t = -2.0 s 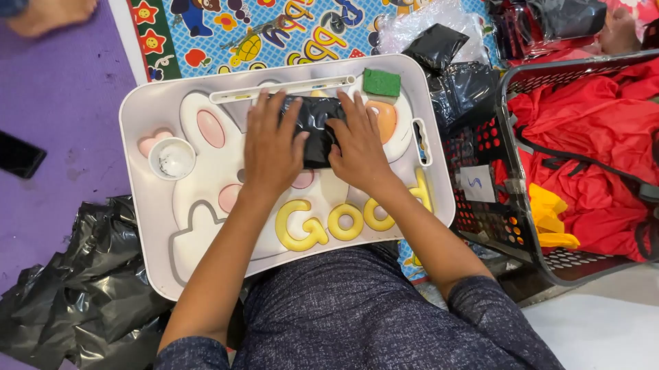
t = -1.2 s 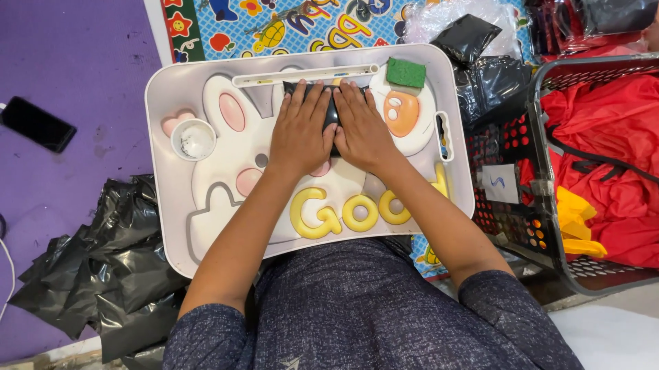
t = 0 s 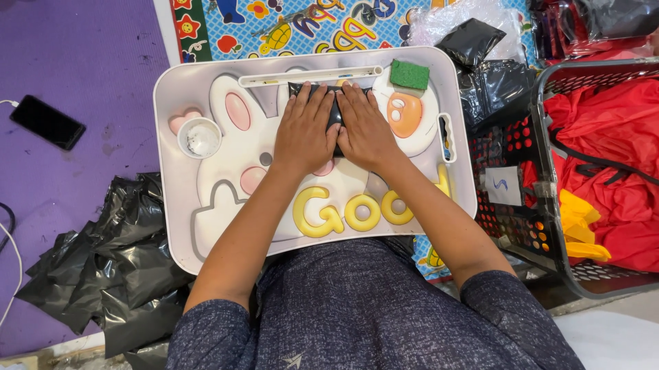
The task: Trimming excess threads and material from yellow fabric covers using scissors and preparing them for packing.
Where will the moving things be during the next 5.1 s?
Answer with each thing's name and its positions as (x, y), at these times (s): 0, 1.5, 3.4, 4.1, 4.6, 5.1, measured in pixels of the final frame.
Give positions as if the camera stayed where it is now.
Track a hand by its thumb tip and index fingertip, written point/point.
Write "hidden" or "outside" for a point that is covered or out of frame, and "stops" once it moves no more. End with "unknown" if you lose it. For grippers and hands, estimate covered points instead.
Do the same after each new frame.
black plastic packet: (331, 117) (318, 139) hidden hidden hidden hidden
yellow fabric cover: (580, 225) (580, 225) (580, 225) (586, 214) outside outside
left hand: (337, 125)/(331, 94) (288, 143)/(291, 150) (168, 168)/(159, 150) (279, 133)/(282, 128) (278, 131)/(279, 126) (269, 136)/(271, 129)
right hand: (342, 130)/(338, 93) (334, 173)/(326, 138) (389, 194)/(385, 175) (613, 202)/(614, 204) (608, 186)/(618, 193) outside

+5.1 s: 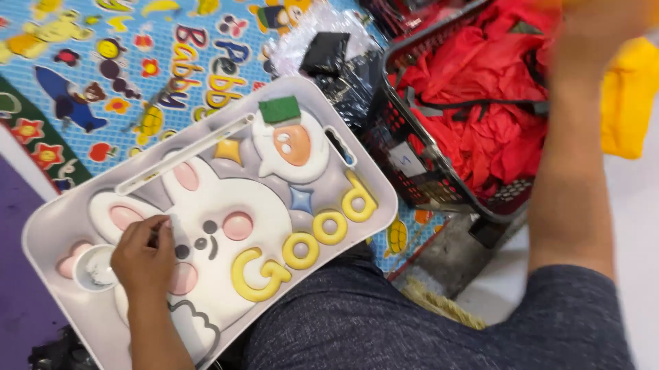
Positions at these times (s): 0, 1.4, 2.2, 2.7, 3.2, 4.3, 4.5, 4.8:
green sponge: (279, 109) (375, 138) hidden hidden hidden hidden hidden hidden
yellow fabric cover: (561, 6) (51, 269) (49, 176) outside (89, 226) (156, 175) (177, 172) (197, 215)
left hand: (164, 224)/(162, 217) (88, 272)/(19, 284) (144, 150)/(41, 141) (117, 212)/(39, 177) (87, 309)/(116, 259) outside (94, 325)/(80, 294) (121, 321)/(100, 297)
right hand: (525, 36)/(530, 49) (383, 136)/(385, 134) (246, 257)/(246, 215) (217, 198)/(209, 161) (275, 137)/(262, 128) (455, 53)/(444, 44) (373, 132)/(356, 116) (347, 136)/(323, 122)

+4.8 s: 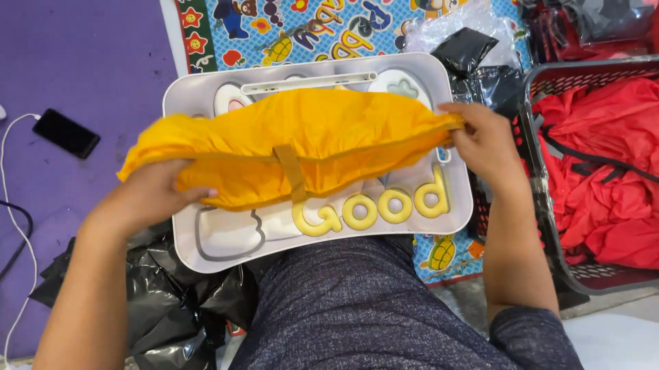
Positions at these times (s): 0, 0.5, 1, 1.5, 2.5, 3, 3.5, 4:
yellow fabric cover: (299, 139) (306, 107) (303, 106) (302, 108) (298, 106) (301, 104) (313, 111) (315, 119)
left hand: (201, 193)/(194, 168) (232, 184)/(219, 138) (314, 156)/(319, 136) (373, 149)/(378, 137) (358, 145)/(351, 136) (348, 143)/(337, 119) (293, 134)/(290, 118) (279, 132)/(284, 127)
right hand: (460, 134)/(444, 111) (444, 131)/(454, 111) (435, 134)/(437, 132) (400, 157)/(410, 153) (418, 151)/(405, 161) (400, 157)/(402, 153) (450, 157)/(451, 155) (442, 154)/(446, 144)

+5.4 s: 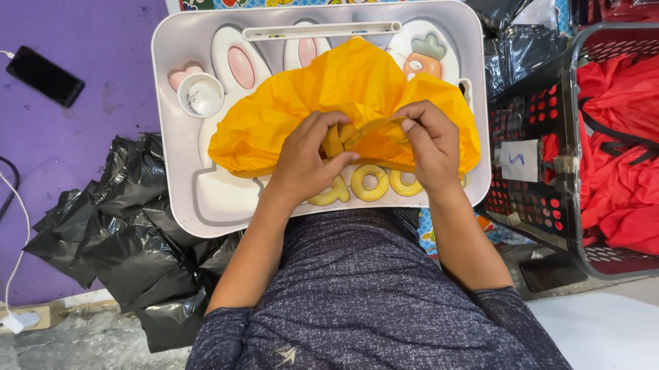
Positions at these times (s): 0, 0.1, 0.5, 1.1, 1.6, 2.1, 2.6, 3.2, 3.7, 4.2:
yellow fabric cover: (345, 103) (346, 103) (355, 113) (393, 106) (395, 110) (402, 109) (412, 102) (415, 107) (415, 103) (402, 82)
left hand: (356, 154)/(348, 123) (351, 147)/(349, 129) (334, 132)/(342, 121) (379, 96)/(385, 109) (382, 112)/(381, 122) (386, 130)/(381, 120) (392, 126)/(382, 120) (387, 116)/(383, 114) (351, 89)/(354, 76) (319, 67)/(333, 27)
right hand: (407, 120)/(394, 118) (409, 117)/(396, 116) (403, 115)/(392, 104) (394, 108)/(392, 107) (393, 115)/(392, 113) (405, 117)/(406, 114) (388, 123)/(394, 118) (411, 120)/(415, 117) (491, 102)/(502, 89) (557, 158)/(520, 140)

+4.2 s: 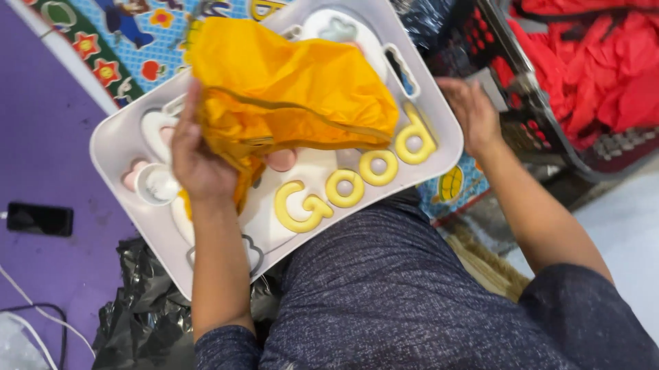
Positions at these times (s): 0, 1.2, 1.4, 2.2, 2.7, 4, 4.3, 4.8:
yellow fabric cover: (283, 98) (215, 105) (190, 118) (175, 132) (175, 149) (176, 161) stops
pink-handled scissors: hidden hidden (449, 70) (354, 110) (304, 137) (327, 134) (309, 144) (317, 136)
left hand: (195, 130)/(190, 87) (210, 116)/(201, 85) (196, 120)/(188, 106) (183, 136)/(188, 130) (197, 152)/(194, 141) (185, 157)/(190, 149) (192, 163)/(195, 150) (190, 161)/(195, 152)
right hand: (477, 82)/(439, 80) (446, 117)/(446, 113) (448, 115)/(448, 109) (367, 165)/(373, 127) (334, 182)/(333, 152) (336, 192)/(351, 159) (341, 193)/(334, 168) (352, 177)/(342, 161)

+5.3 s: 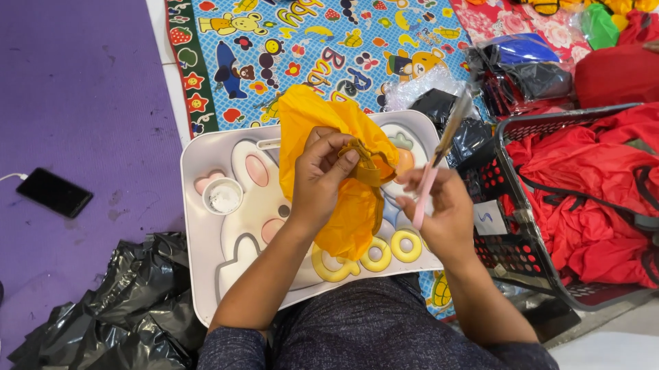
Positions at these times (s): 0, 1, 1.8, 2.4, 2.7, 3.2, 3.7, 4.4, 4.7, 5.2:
pink-handled scissors: (438, 156) (432, 114) (447, 132) (408, 176) (415, 175) (416, 176) (414, 176) (411, 180) (398, 183) (396, 180)
left hand: (359, 150)/(359, 144) (364, 158)/(361, 163) (360, 157)/(361, 141) (356, 160)/(358, 149) (357, 160)/(359, 152) (359, 162)/(359, 154) (360, 160)/(362, 150) (354, 154)/(356, 143) stops
right hand: (392, 199)/(413, 179) (372, 157)/(398, 142) (393, 180)/(418, 158) (423, 208)/(430, 188) (433, 200)/(441, 186) (433, 203)/(441, 191) (431, 206)/(438, 194) (413, 216)/(425, 197) (397, 217)/(414, 200) (402, 209)/(408, 199)

